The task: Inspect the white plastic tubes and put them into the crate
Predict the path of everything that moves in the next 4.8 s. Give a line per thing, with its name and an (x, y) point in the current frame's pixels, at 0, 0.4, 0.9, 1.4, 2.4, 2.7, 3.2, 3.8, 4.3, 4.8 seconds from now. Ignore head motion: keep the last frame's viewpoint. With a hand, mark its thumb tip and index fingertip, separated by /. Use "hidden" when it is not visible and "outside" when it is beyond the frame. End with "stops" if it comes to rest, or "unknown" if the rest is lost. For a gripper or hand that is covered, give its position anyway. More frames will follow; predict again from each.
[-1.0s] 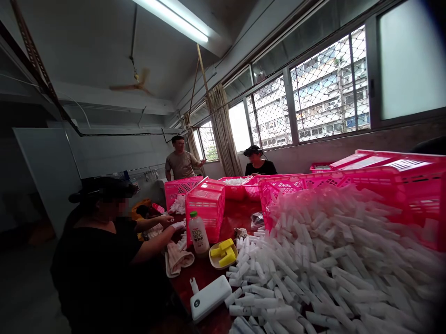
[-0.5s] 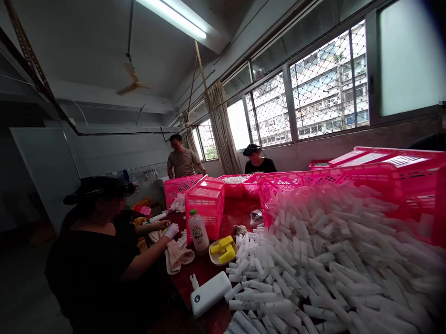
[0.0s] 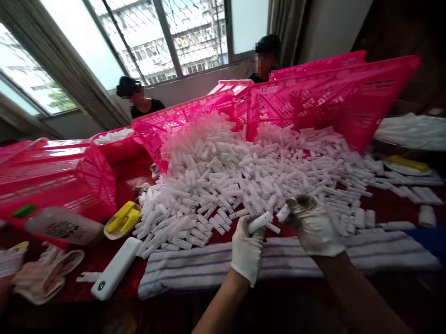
white plastic tube: (259, 223) (271, 227) (267, 228) (364, 323) hidden hidden hidden hidden hidden hidden
white plastic tube: hidden hidden hidden (252, 221) (272, 233) (275, 229) (304, 252) hidden hidden hidden
white plastic tube: hidden hidden hidden hidden hidden hidden hidden (229, 218) (245, 224) (262, 231)
left hand: (265, 222)/(259, 218) (269, 234)/(266, 224) (273, 231)/(270, 226) (255, 227)/(248, 215) (276, 235)/(271, 231) (276, 237)/(269, 230) (273, 248)/(275, 235) (226, 227)/(230, 223) (249, 220)/(245, 218) (269, 230)/(266, 227)
right hand: (287, 198)/(290, 201) (288, 201)/(288, 207) (277, 220)/(276, 218) (295, 232)/(293, 228) (278, 215)/(275, 220) (287, 220)/(288, 218) (313, 236)/(310, 238) (258, 226)/(258, 218) (276, 220)/(287, 213) (275, 221)/(274, 213)

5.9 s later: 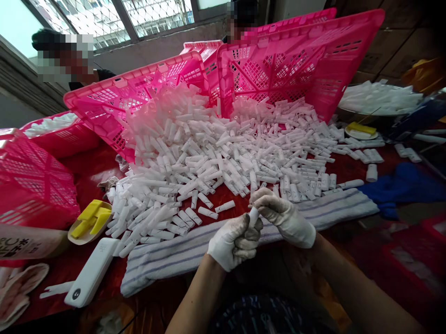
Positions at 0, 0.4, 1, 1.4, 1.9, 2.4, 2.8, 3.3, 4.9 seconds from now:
white plastic tube: (254, 217) (334, 247) hidden hidden hidden hidden hidden hidden hidden
white plastic tube: (225, 207) (228, 203) (240, 207) (248, 202) (259, 215) (247, 266) hidden hidden hidden
white plastic tube insert: hidden hidden (266, 193) (253, 194) hidden hidden hidden hidden hidden
left hand: (254, 215)/(260, 229) (232, 210)/(232, 197) (244, 205)/(234, 204) (241, 201)/(248, 213) (252, 212)/(267, 234) (216, 219)/(214, 211) (208, 226)/(209, 217) (203, 227)/(198, 218) unknown
right hand: (257, 207)/(255, 208) (312, 207)/(315, 206) (263, 184)/(268, 183) (253, 194)/(254, 193) (269, 212)/(264, 211) (271, 233)/(271, 229) (254, 229)/(252, 230) (224, 263)/(217, 254) unknown

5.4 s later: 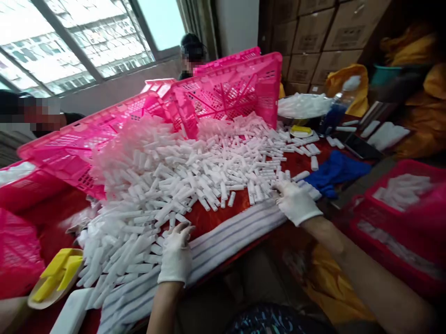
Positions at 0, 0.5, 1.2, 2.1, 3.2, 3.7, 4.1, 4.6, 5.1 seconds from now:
white plastic tube: hidden (197, 228) (214, 211) (227, 210) hidden hidden hidden hidden hidden
white plastic tube: hidden hidden (176, 218) (176, 218) (197, 216) (212, 213) (213, 212) (211, 217) (270, 235)
left hand: (185, 237)/(193, 228) (195, 228)/(199, 222) (215, 216)/(213, 212) (228, 214)/(233, 223) (201, 219)/(201, 215) (221, 219)/(221, 216) (225, 221)/(222, 214) (220, 219)/(232, 227) (177, 240)/(182, 232)
right hand: (274, 193)/(273, 190) (240, 191)/(236, 185) (217, 190)/(227, 189) (228, 198)/(231, 198) unknown

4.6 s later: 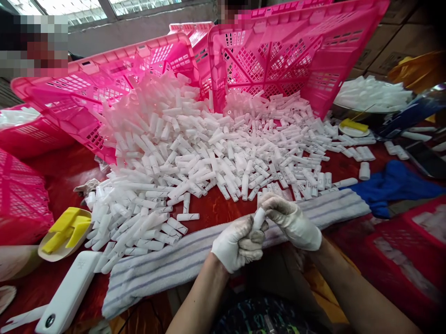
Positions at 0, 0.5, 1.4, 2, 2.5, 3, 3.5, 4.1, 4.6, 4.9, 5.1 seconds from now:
white plastic tube: (259, 219) (321, 252) hidden hidden hidden hidden hidden hidden hidden hidden hidden
white plastic tube: (187, 216) (190, 215) (248, 207) (250, 214) (252, 215) hidden hidden hidden hidden hidden hidden
white plastic tube: hidden hidden hidden hidden hidden hidden (238, 203) (244, 202) (292, 248) (320, 276) hidden
left hand: (255, 217)/(264, 227) (191, 223)/(196, 215) (242, 216)/(243, 207) (253, 220)/(251, 210) (263, 220)/(261, 215) (213, 181)/(215, 173) (235, 199)/(230, 198) (243, 210)/(241, 198) (224, 195)/(220, 182) (201, 181)/(202, 167) (215, 188)/(204, 179)
right hand: (262, 210)/(262, 211) (296, 205)/(299, 202) (256, 192)/(256, 198) (250, 195)/(246, 192) (264, 208)/(261, 210) (267, 196)/(268, 188) (257, 179)/(265, 179) (256, 189)/(258, 189) unknown

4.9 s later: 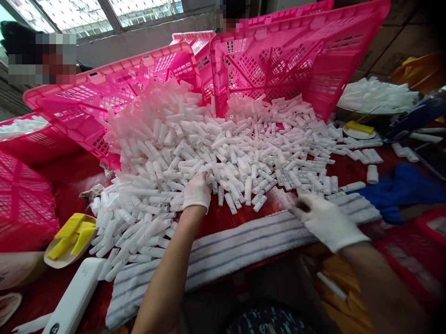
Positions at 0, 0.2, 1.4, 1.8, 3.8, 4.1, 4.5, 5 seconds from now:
white plastic tube: hidden (209, 195) (251, 212) (261, 214) hidden hidden hidden hidden
white plastic tube: hidden hidden hidden hidden (243, 206) (249, 207) (245, 207) (260, 219)
left hand: (204, 186)/(205, 171) (218, 193)/(207, 184) (241, 209)/(252, 226) (253, 212)/(261, 231) (245, 211)/(240, 200) (248, 215)/(245, 203) (246, 217)/(244, 205) (265, 222)/(272, 232)

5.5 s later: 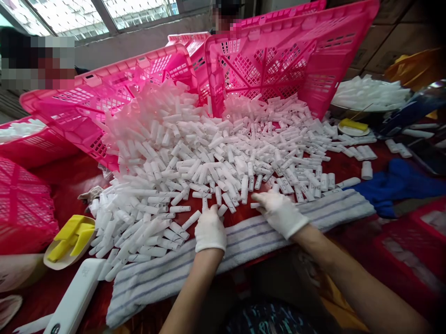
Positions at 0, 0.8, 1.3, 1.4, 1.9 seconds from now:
white plastic tube: (220, 212) (248, 208) (256, 217) (273, 228) hidden
white plastic tube: hidden (205, 208) (205, 208) (205, 208) (213, 205)
left hand: (221, 216)/(219, 206) (244, 211)/(253, 223) (259, 218)/(263, 220) (253, 219)/(252, 213) (216, 208)/(213, 203)
right hand: (259, 205)/(254, 199) (253, 198)/(254, 196) (261, 209)/(260, 209) (282, 215)/(284, 218) (271, 197)/(262, 195)

